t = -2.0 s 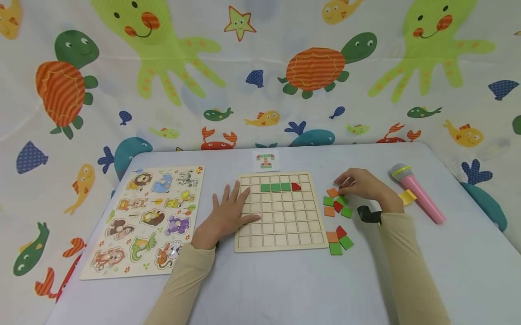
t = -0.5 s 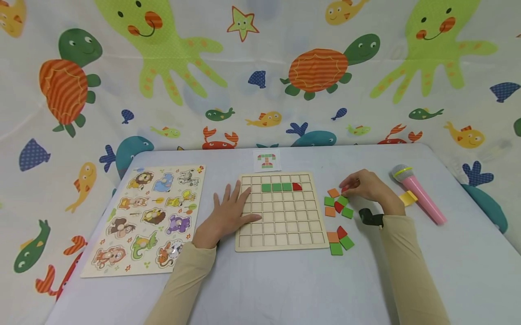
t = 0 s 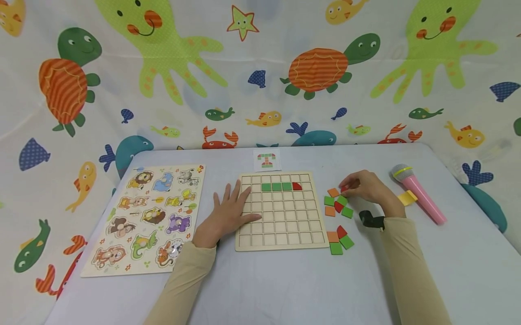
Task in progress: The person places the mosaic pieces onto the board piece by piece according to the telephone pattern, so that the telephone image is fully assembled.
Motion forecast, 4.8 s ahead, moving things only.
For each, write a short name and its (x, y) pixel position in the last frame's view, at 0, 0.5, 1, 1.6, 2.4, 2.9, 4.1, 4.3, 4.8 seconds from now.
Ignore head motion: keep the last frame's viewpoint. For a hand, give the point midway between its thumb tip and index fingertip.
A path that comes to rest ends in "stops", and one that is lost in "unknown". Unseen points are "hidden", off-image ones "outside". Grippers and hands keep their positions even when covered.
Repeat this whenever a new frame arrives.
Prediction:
red quarter-circle mosaic tile: (345, 188) (336, 185) (311, 168) (280, 169) (260, 183) (257, 185) stops
right hand: (337, 191) (329, 189) (303, 175) (270, 178) (253, 185) stops

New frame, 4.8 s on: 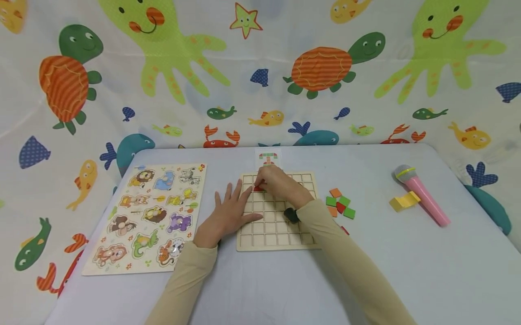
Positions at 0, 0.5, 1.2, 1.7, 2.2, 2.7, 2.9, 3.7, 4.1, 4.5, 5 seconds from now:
green square mosaic tile: (349, 213) (349, 213) (349, 213) (348, 213) (348, 213) (349, 214) (349, 214) (346, 206) (326, 194) (309, 192) (303, 194)
right hand: (251, 187) (253, 189) (337, 203) (347, 216) (346, 216) (347, 216) (345, 216) (340, 210) (319, 194) (303, 192) (296, 194)

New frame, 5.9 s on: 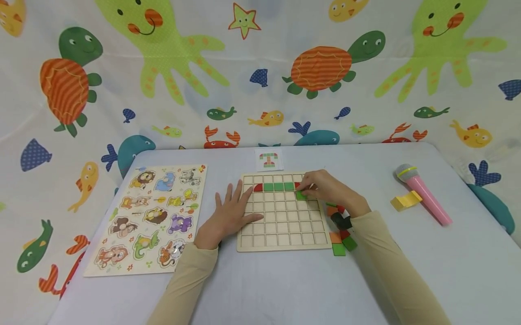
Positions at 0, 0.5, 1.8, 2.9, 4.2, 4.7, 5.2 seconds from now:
right hand: (295, 194) (295, 194) (295, 194) (310, 195) (326, 202) stops

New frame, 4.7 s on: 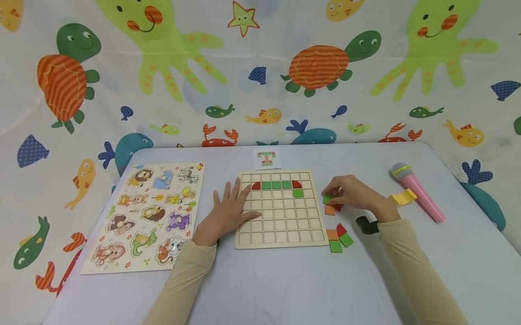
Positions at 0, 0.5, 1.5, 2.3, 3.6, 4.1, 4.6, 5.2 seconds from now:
green square mosaic tile: (327, 200) (327, 200) (304, 180) (259, 191) (256, 194) stops
right hand: (321, 201) (321, 201) (298, 187) (251, 191) (249, 193) (249, 193) (250, 195) (270, 194)

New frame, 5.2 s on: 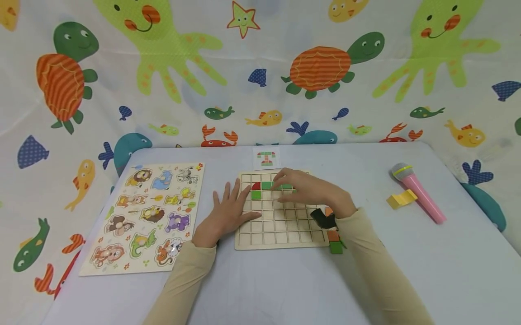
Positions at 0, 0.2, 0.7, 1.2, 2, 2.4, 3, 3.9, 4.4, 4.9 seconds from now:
orange square mosaic tile: (333, 190) (333, 190) (333, 190) (333, 191) (333, 191) (333, 191) (324, 190) (278, 196) stops
right hand: (270, 196) (293, 195) (323, 192) (327, 193) (328, 193) (328, 193) (317, 192) (272, 197) stops

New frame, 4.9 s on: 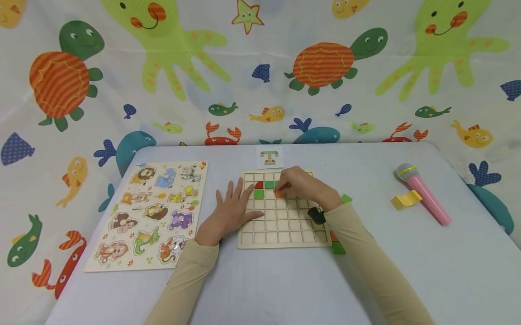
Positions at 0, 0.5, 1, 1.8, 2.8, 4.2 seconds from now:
right hand: (272, 193) (272, 192) (272, 193) (283, 187) (327, 213) (329, 214)

